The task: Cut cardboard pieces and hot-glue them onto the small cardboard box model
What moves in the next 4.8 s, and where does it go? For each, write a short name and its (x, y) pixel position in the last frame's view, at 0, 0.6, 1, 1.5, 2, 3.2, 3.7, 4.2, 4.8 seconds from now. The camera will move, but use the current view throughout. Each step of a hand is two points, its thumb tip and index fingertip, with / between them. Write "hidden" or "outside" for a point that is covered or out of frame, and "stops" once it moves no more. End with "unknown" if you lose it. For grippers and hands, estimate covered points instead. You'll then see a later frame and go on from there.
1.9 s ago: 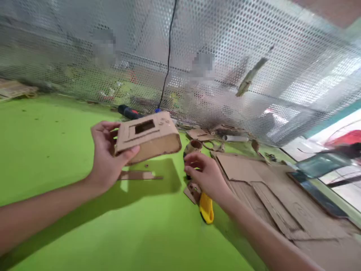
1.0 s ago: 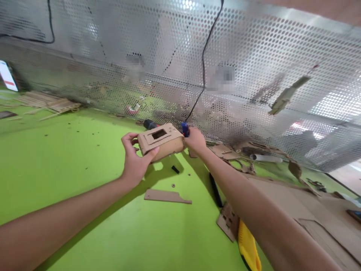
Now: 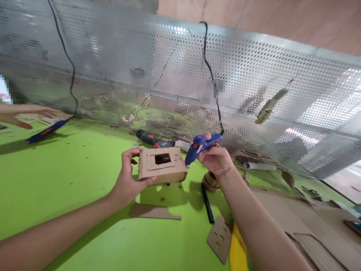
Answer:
small cardboard box model: (162, 165) (163, 167) (164, 169) (165, 171) stops
blue hot glue gun: (199, 146) (199, 142) (200, 144) (201, 147) (198, 148) (192, 152) stops
left hand: (154, 175)/(140, 152) (156, 178)/(143, 154) (156, 180)/(145, 156) (157, 182)/(147, 157) (157, 179)/(147, 158) stops
right hand: (203, 152)/(207, 141) (204, 137)/(207, 132) (202, 128)/(205, 131) (204, 133)/(208, 131) (200, 132)/(204, 131) (193, 130)/(195, 147) (194, 129)/(199, 143) stops

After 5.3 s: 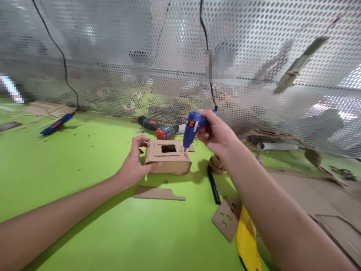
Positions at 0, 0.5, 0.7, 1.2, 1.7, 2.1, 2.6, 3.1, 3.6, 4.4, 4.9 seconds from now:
blue hot glue gun: (193, 126) (193, 127) (192, 127) (192, 127) (192, 126) (194, 126) (195, 123) (194, 125) (194, 126) (193, 126) (200, 118)
right hand: (195, 109)/(205, 120) (196, 111)/(204, 120) (195, 112)/(204, 120) (196, 111)/(204, 120) (195, 111)/(205, 120) (197, 110)/(207, 120) (199, 104)/(208, 118) (198, 105)/(206, 120) (197, 105)/(206, 121) (197, 107)/(205, 121) (205, 98)/(211, 114)

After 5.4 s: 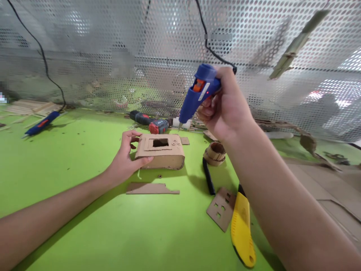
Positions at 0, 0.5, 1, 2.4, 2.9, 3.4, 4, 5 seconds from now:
small cardboard box model: (160, 151) (161, 150) (160, 150) (140, 132) (152, 143) (140, 133) (136, 148) (163, 194)
blue hot glue gun: (201, 89) (222, 60) (239, 51) (195, 111) (182, 126) (170, 123) stops
tiny cardboard button piece: hidden hidden hidden (181, 163) (181, 163) (181, 163) (180, 160) (209, 193)
left hand: (152, 156)/(140, 137) (152, 156)/(141, 137) (152, 156)/(141, 138) (132, 140)/(111, 130) (148, 164)/(117, 143) (136, 148)/(108, 134) (128, 164)/(99, 143) (154, 217)/(138, 180)
right hand: (210, 66)/(215, 92) (247, 29)/(227, 64) (266, 20)/(238, 52) (189, 106)/(200, 118) (180, 124)/(185, 132) (200, 143)/(193, 143) (178, 165)/(179, 158) (212, 197)/(211, 189)

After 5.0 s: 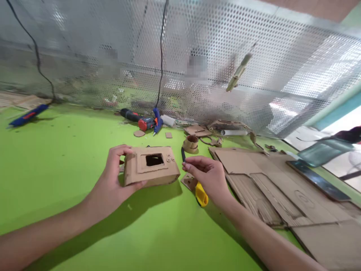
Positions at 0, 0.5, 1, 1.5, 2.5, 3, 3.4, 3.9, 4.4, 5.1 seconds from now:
small cardboard box model: (151, 166) (155, 173) (159, 174) (160, 172) (160, 172) (160, 172) (160, 172) (162, 171) (163, 172) (164, 173)
tiny cardboard button piece: (183, 164) (185, 168) (194, 166) (188, 203) (178, 205) (180, 210) (200, 168) (181, 165) stops
left hand: (145, 180)/(134, 155) (143, 191)/(138, 158) (159, 175)/(162, 163) (178, 208)/(180, 206) (177, 203)/(178, 205) (180, 210)/(180, 207) unknown
right hand: (184, 164)/(184, 162) (187, 171)/(182, 169) (195, 159)/(196, 159) (190, 202)/(189, 206) (182, 205)/(181, 208) (185, 209)/(182, 216) (202, 171)/(199, 179) (187, 165)/(183, 168) (186, 167)/(183, 169) (188, 169)/(181, 168)

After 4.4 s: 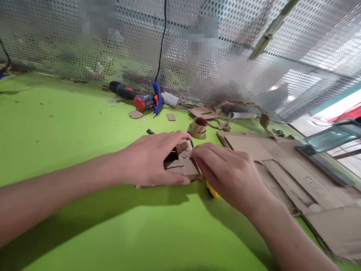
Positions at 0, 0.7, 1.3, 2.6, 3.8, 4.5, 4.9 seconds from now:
small cardboard box model: (171, 163) (173, 164) (173, 162) (173, 163) (177, 161) (179, 161) (241, 230)
left hand: (188, 178)/(190, 140) (189, 178)/(189, 142) (190, 179)/(189, 142) (189, 178)/(189, 143) (194, 180)/(193, 150) (169, 188)/(155, 132) unknown
right hand: (200, 156)/(195, 158) (204, 159)/(194, 158) (205, 162)/(191, 164) (208, 167)/(190, 162) (209, 164)/(192, 159) (202, 153)/(195, 136) (285, 194)/(240, 139)

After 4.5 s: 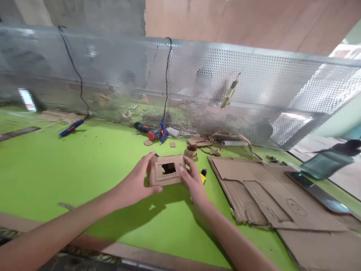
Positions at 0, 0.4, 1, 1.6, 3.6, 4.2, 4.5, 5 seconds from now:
small cardboard box model: (168, 170) (176, 183) (179, 177) (176, 171) (133, 143) (131, 145) (119, 142) (117, 138)
notched cardboard strip: hidden hidden (135, 184) (135, 184) (135, 184) (135, 184) (141, 177) (152, 136)
left hand: (162, 188)/(156, 153) (167, 209)/(172, 192) (167, 164)/(166, 157) (153, 152)/(160, 148) (123, 141)/(120, 143) (116, 144)/(104, 147) (104, 145)/(97, 149) (101, 143)/(94, 148)
right hand: (181, 166)/(182, 157) (202, 178)/(194, 156) (199, 175)/(198, 160) (194, 164)/(197, 154) (173, 183)/(168, 182) (170, 178)/(169, 171) (150, 170)/(153, 163) (152, 147)/(155, 142)

